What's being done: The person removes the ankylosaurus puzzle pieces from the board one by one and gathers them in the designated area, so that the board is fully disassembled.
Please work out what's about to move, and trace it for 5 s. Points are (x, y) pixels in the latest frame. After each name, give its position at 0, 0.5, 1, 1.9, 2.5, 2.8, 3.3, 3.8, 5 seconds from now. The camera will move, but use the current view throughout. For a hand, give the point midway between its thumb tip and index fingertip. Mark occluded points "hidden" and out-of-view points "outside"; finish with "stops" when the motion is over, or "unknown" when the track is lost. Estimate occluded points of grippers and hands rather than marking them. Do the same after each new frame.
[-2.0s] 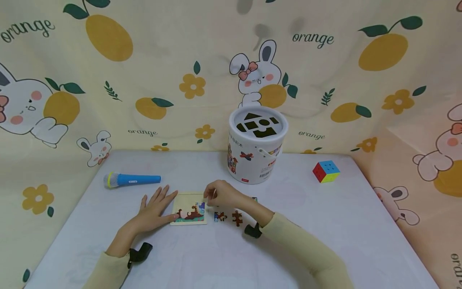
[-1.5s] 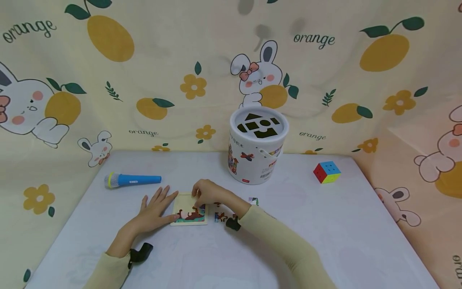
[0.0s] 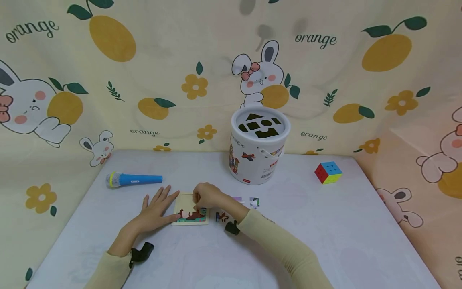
right hand: (199, 207) (199, 208) (199, 209) (201, 208) (201, 207) (201, 208) (201, 207) (205, 203) (209, 198)

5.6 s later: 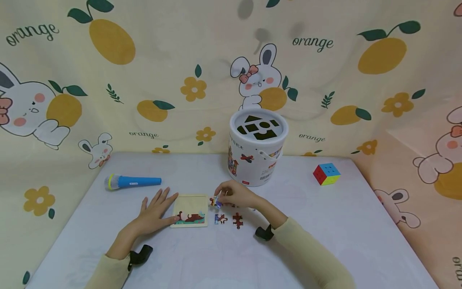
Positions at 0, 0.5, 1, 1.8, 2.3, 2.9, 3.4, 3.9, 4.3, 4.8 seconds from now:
blue and brown puzzle piece: (216, 203) (235, 207) (247, 213) (255, 219) stops
right hand: (221, 198) (241, 203) (252, 207) (259, 214) (260, 214) (261, 214) (261, 215) (246, 211) (204, 210) (182, 216)

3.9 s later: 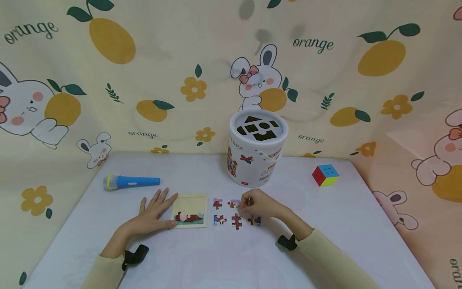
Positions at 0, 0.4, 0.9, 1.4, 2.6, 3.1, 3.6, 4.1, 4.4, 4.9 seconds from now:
right hand: (245, 211) (203, 210) (181, 217) (183, 216) stops

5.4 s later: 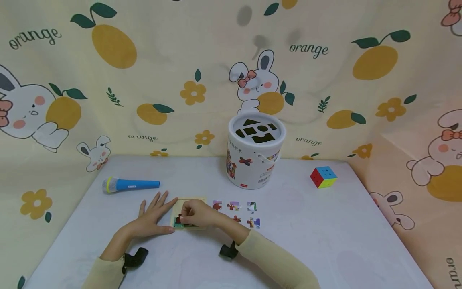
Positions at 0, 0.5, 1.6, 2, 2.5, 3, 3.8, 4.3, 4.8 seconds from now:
green and brown corner puzzle piece: (179, 222) (190, 223) (216, 238) stops
right hand: (187, 219) (198, 221) (225, 237) (223, 236) (222, 234) (223, 235) (209, 231) (191, 220) (188, 221)

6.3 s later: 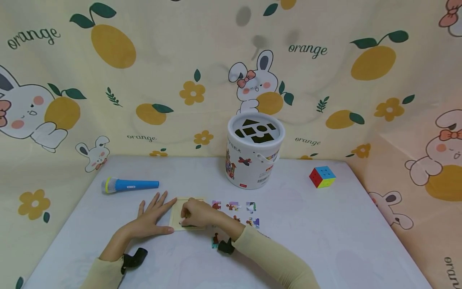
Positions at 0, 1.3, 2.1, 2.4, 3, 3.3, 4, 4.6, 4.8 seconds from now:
brown and green edge puzzle piece: (186, 224) (186, 224) (186, 224) (186, 224) (186, 223) (186, 223) (193, 222) (216, 221) (223, 223)
right hand: (187, 221) (188, 221) (188, 220) (188, 221) (190, 221) (191, 221) (198, 218) (221, 217) (227, 218)

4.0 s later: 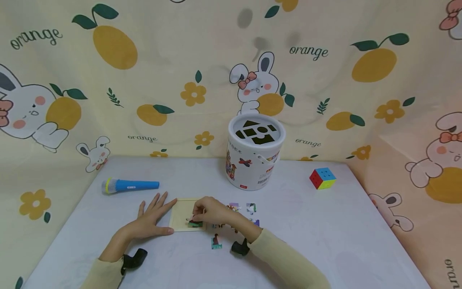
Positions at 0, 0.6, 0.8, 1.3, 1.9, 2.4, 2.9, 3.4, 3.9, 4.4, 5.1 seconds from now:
brown and green edge puzzle piece: (193, 222) (217, 222) (224, 224) (234, 231) (236, 239) stops
right hand: (198, 219) (221, 218) (228, 219) (238, 228) (240, 236) (242, 237) (242, 237) (232, 228) (208, 219) (202, 216) (203, 219)

